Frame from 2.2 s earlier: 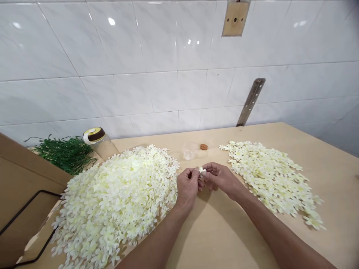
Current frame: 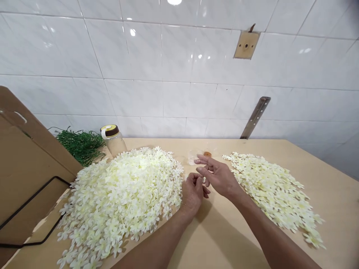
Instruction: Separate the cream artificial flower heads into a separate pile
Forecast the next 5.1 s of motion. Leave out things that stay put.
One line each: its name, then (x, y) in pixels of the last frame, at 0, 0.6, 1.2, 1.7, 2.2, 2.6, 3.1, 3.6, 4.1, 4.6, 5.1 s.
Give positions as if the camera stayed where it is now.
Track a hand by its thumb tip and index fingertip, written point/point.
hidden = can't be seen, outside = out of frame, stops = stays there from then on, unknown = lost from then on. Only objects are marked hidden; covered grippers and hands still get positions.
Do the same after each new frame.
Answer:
right hand: (203, 165)/(201, 159) (207, 175)/(204, 177) (209, 173)/(208, 179) (208, 173)/(210, 181) (208, 175)/(207, 179) (209, 174)/(208, 182) (208, 174)/(208, 181) (212, 170)/(214, 182) (199, 168)/(196, 161) (203, 173)/(202, 176) (205, 173)/(203, 178)

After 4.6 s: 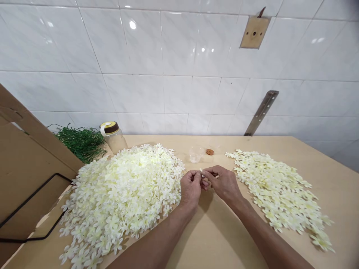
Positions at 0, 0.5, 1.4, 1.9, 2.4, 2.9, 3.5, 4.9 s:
right hand: (205, 170)/(203, 174) (207, 170)/(204, 175) (209, 168)/(209, 179) (210, 166)/(210, 174) (207, 173)/(211, 174) (207, 173)/(208, 178) (208, 177)/(208, 178) (209, 174)/(212, 181)

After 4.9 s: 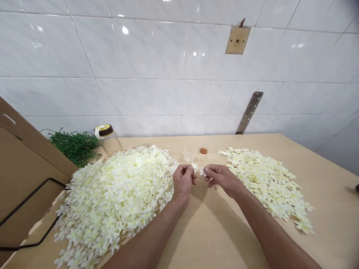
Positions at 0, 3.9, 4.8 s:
right hand: (202, 170)/(205, 178) (150, 170)/(157, 178) (183, 154)/(184, 160)

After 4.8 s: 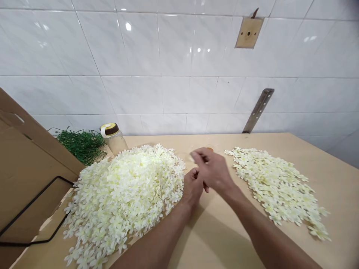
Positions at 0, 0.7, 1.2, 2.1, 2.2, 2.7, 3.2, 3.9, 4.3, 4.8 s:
small stack of cream flower heads: hidden (214, 178) (214, 172) (215, 175) (216, 175) (212, 174) (211, 176) (205, 167) (210, 172) (214, 179)
cream flower head: hidden hidden hidden hidden hidden hidden hidden (216, 170) (220, 167) (197, 155)
right hand: (191, 155)/(191, 161) (214, 178)/(218, 185) (218, 172)/(216, 178) (216, 169)/(222, 181) (216, 169)/(222, 181) (215, 171)/(216, 180) (214, 170)/(217, 185) (219, 168)/(218, 179) (224, 166)/(223, 176) (202, 155)/(200, 159)

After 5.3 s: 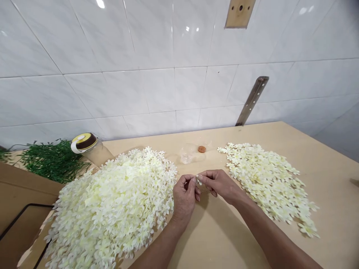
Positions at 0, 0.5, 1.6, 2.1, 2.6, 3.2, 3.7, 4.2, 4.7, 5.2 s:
small stack of cream flower heads: (199, 180) (203, 184) (203, 183) (205, 186) (203, 184) stops
cream flower head: hidden hidden (209, 173) (209, 171) (181, 174) hidden hidden hidden hidden hidden
left hand: (196, 177)/(196, 181) (201, 180)/(203, 184) (203, 181)/(199, 182) (204, 182)/(200, 183) (207, 184)/(203, 189) (199, 178)/(198, 182) (201, 180)/(203, 186) (202, 180)/(203, 185) (202, 180)/(201, 183) (199, 177)/(199, 182)
right hand: (199, 178)/(200, 186) (201, 180)/(207, 189) (213, 173)/(213, 182) (212, 172)/(212, 177) (187, 170)/(191, 179) (201, 181)/(202, 189) (202, 181)/(207, 190) (207, 185)/(210, 192) (215, 174)/(217, 181) (200, 167)/(201, 174)

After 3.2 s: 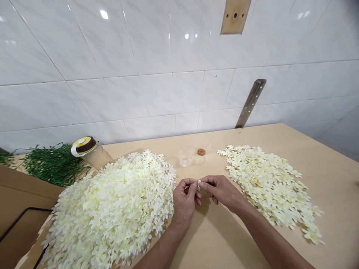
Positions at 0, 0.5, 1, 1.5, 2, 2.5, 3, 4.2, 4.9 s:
left hand: (198, 181)/(197, 185) (200, 183)/(203, 190) (201, 183)/(202, 188) (200, 183)/(199, 187) (197, 180)/(198, 185) (201, 183)/(201, 188) (202, 184)/(203, 190) (196, 180)/(198, 190) (197, 181)/(198, 190)
right hand: (200, 183)/(201, 192) (201, 184)/(206, 193) (206, 188)/(209, 195) (213, 176)/(216, 184) (198, 170)/(199, 176) (202, 184)/(207, 192) (203, 186)/(210, 195) (190, 164)/(198, 178) (183, 166)/(193, 181)

